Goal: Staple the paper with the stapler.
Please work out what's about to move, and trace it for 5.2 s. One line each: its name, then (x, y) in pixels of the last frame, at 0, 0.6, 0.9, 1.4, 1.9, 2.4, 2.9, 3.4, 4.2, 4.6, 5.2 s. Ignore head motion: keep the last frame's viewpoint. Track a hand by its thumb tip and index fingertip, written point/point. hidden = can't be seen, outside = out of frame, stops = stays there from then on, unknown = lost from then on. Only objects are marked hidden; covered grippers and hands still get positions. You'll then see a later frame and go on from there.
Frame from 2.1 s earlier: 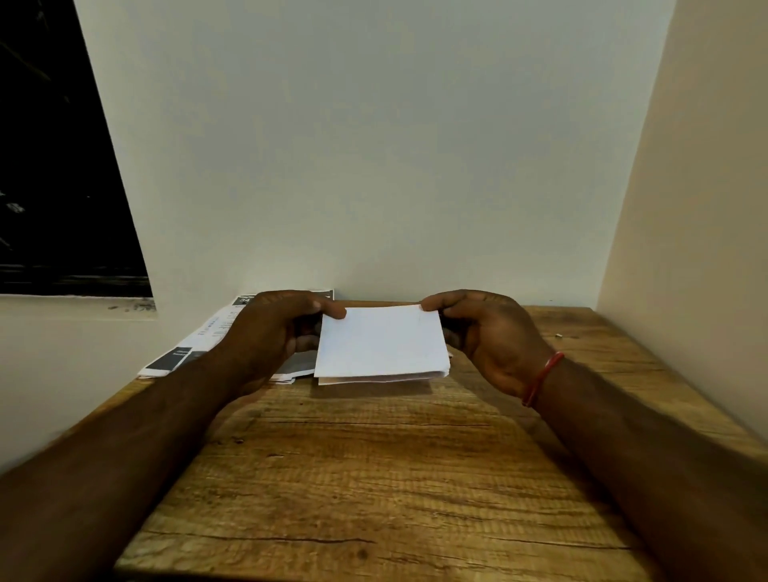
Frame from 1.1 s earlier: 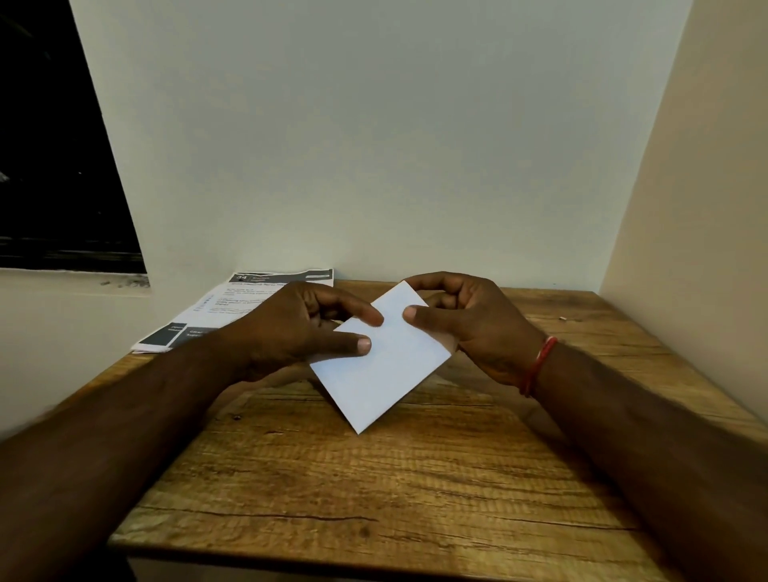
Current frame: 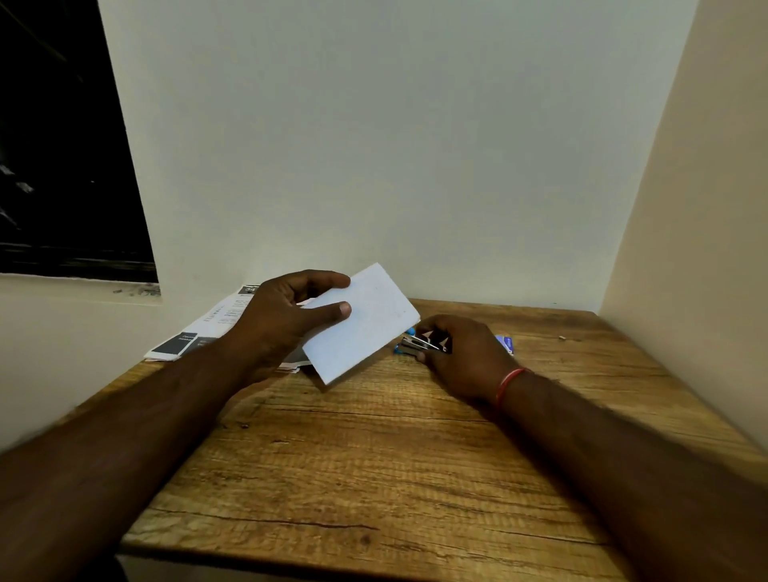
folded white paper: (356, 322) (339, 301) (342, 295) (356, 300) (358, 306) (358, 304) (364, 307) (370, 315) (367, 310) stops
small blue and silver stapler: (425, 344) (430, 328) (417, 335) (416, 341) (423, 334) (430, 331) (432, 330) (436, 324) (418, 346) (418, 346) (420, 336)
left hand: (344, 307)/(342, 282) (332, 286)/(323, 263) (336, 284)/(326, 257) (348, 291)/(338, 262) (352, 299)/(344, 268) (351, 302)/(345, 272) (354, 306)/(349, 276) (357, 311)/(359, 283) (356, 307)/(357, 279) (359, 310)/(359, 280) (353, 305)/(353, 278)
right hand: (416, 355)/(416, 329) (419, 325)/(413, 323) (412, 332)/(404, 330) (408, 333)/(395, 328) (416, 327)/(403, 321) (424, 325)/(413, 315) (428, 324)/(419, 319) (431, 318)/(425, 317) (411, 341)/(407, 335) (410, 340)/(404, 340) (411, 331)/(410, 331)

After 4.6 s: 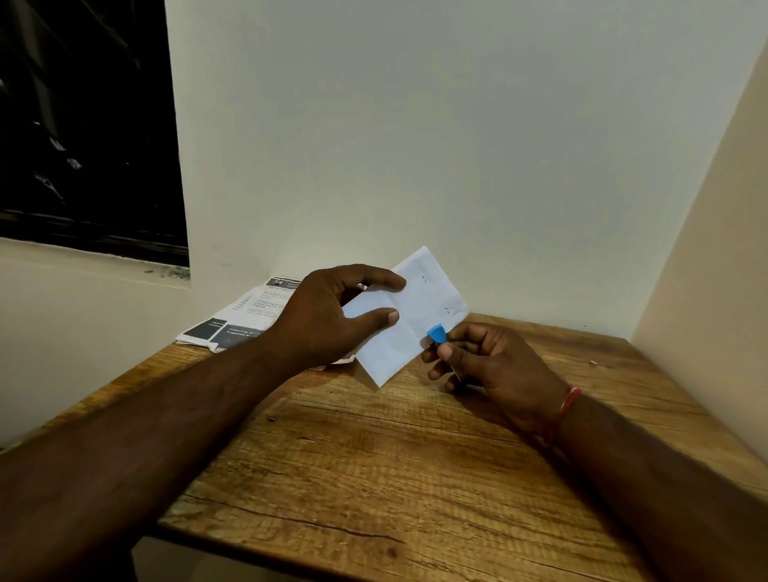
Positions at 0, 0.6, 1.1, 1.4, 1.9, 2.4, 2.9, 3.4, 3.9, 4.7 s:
folded white paper: (403, 316) (402, 310) (400, 307) (407, 318) (432, 314) (433, 314) (432, 288) (434, 294) (431, 329) (422, 312)
small blue and silver stapler: (450, 356) (453, 346) (459, 372) (482, 371) stops
left hand: (393, 314)/(396, 283) (386, 308)/(389, 280) (374, 300)/(376, 281) (391, 315)/(382, 299) (440, 374)/(418, 329) (403, 310)/(410, 286) (431, 328)/(417, 300) (428, 316)/(429, 318) (438, 315)/(437, 321) (412, 323)/(423, 299)
right hand: (442, 349)/(434, 349) (441, 340)/(440, 340) (433, 358)/(440, 340) (438, 333)/(439, 326) (462, 322)/(465, 315) (454, 320)/(454, 318) (440, 325)/(441, 319) (433, 328)/(431, 312) (452, 314)/(447, 328) (465, 307)/(453, 319)

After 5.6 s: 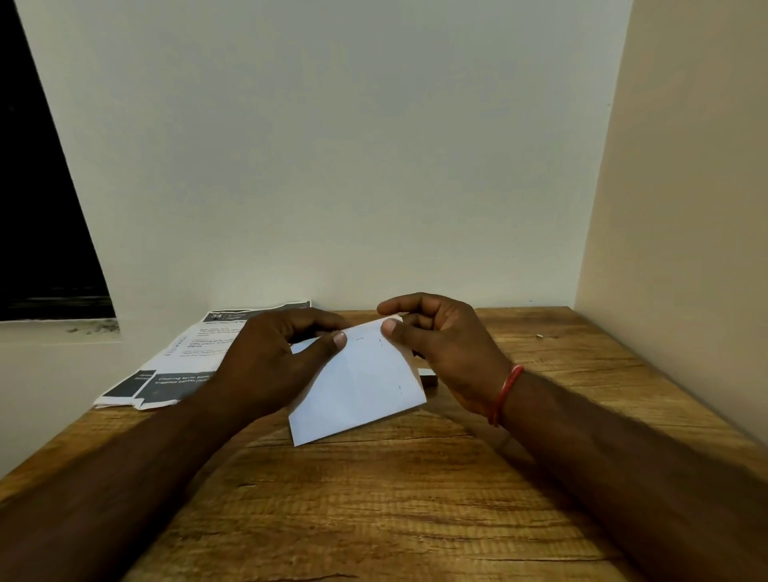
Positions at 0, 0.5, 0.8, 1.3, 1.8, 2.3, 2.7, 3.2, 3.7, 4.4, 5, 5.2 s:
folded white paper: (354, 380) (360, 392) (363, 387) (350, 362) (343, 359) (319, 325) (324, 326) (332, 330) (335, 328) (331, 318) stops
small blue and silver stapler: (425, 378) (425, 378) (425, 378) (425, 378) (425, 378) (392, 376) (379, 366) (372, 372) (374, 365) (371, 369) (372, 360) (378, 363)
left hand: (339, 335)/(349, 331) (358, 340)/(357, 313) (357, 345)/(356, 312) (319, 287)/(334, 335) (343, 354)/(341, 330) (318, 337)/(314, 295) (321, 342)/(319, 301) (327, 343)/(326, 299) (328, 342)/(330, 296) (339, 343)/(328, 284) (335, 339)/(325, 283) (334, 337)/(322, 282)
right hand: (388, 327)/(383, 312) (362, 352)/(368, 321) (370, 341)/(371, 320) (396, 329)/(393, 320) (390, 327)/(390, 307) (369, 389)/(373, 371) (360, 367)/(360, 353) (362, 369)/(357, 353) (373, 348)/(364, 342) (369, 369)/(361, 343) (363, 372)/(365, 339) (364, 374)/(371, 345)

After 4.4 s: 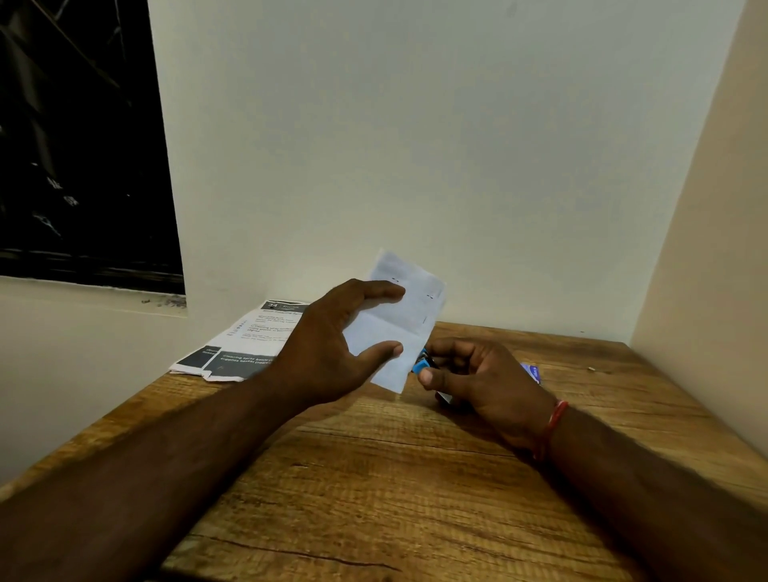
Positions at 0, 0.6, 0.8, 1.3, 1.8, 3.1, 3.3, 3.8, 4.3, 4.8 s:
right hand: (422, 376)/(415, 350) (416, 378)/(419, 347) (415, 380)/(424, 353) (416, 389)/(420, 368) (411, 393)/(412, 369) (422, 380)/(417, 363) (422, 379)/(416, 364) (422, 361)/(423, 355) (412, 387)/(403, 365) (414, 388)/(408, 371)

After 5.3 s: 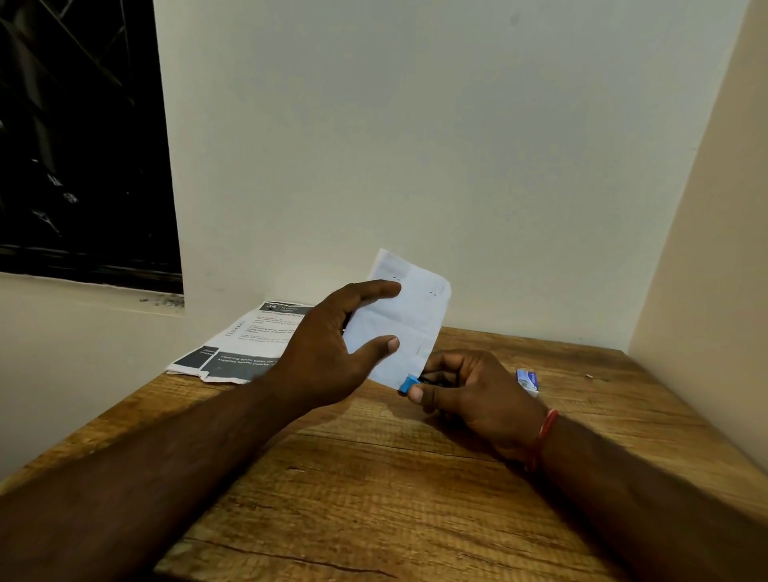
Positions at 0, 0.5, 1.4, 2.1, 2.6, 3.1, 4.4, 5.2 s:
folded white paper: (396, 322) (393, 317) (413, 316) (427, 326) (408, 328) (406, 329) (408, 320) (418, 306)
small blue and silver stapler: (430, 385) (430, 378) (443, 404) stops
left hand: (393, 340)/(389, 286) (393, 339)/(389, 284) (415, 329)/(404, 315) (426, 339)/(421, 316) (443, 334)/(421, 321) (431, 317)/(413, 316) (435, 341)/(420, 305) (451, 350)/(420, 347)
right hand: (410, 392)/(407, 377) (409, 382)/(411, 373) (436, 341)/(439, 318) (454, 331)/(454, 335) (417, 368)/(421, 325) (442, 347)/(430, 320) (434, 349)/(430, 321) (439, 356)/(435, 338)

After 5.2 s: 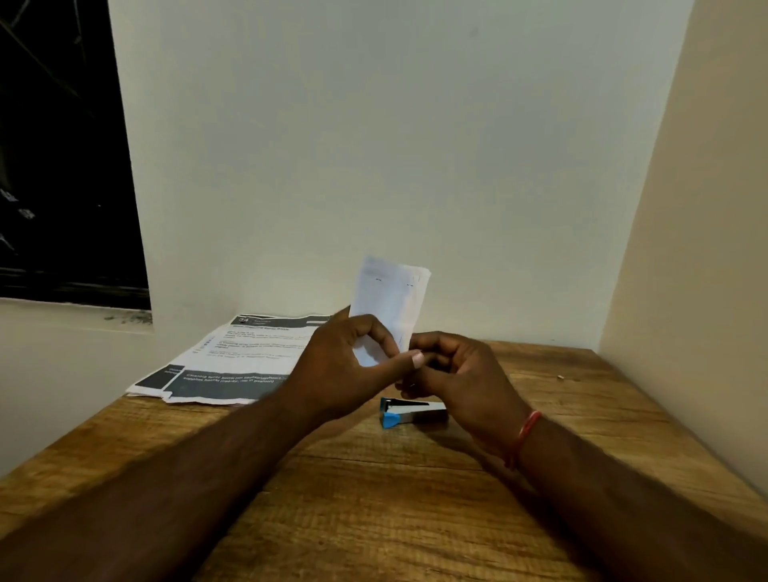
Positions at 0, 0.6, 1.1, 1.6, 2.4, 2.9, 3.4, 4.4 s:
folded white paper: (386, 314) (382, 318) (384, 322) (385, 322) (391, 335) (415, 351) stops
left hand: (419, 358)/(389, 356) (410, 346)/(388, 353) (395, 339)/(396, 350) (394, 340)/(394, 337) (366, 288)/(397, 343) (397, 331)/(396, 338) (389, 324)/(393, 332) (400, 342)/(399, 343)
right hand: (409, 364)/(406, 346) (414, 346)/(405, 349) (418, 345)/(414, 359) (432, 335)/(420, 347) (419, 333)/(426, 329) (423, 330)/(434, 306) (436, 324)/(435, 328) (455, 305)/(434, 309)

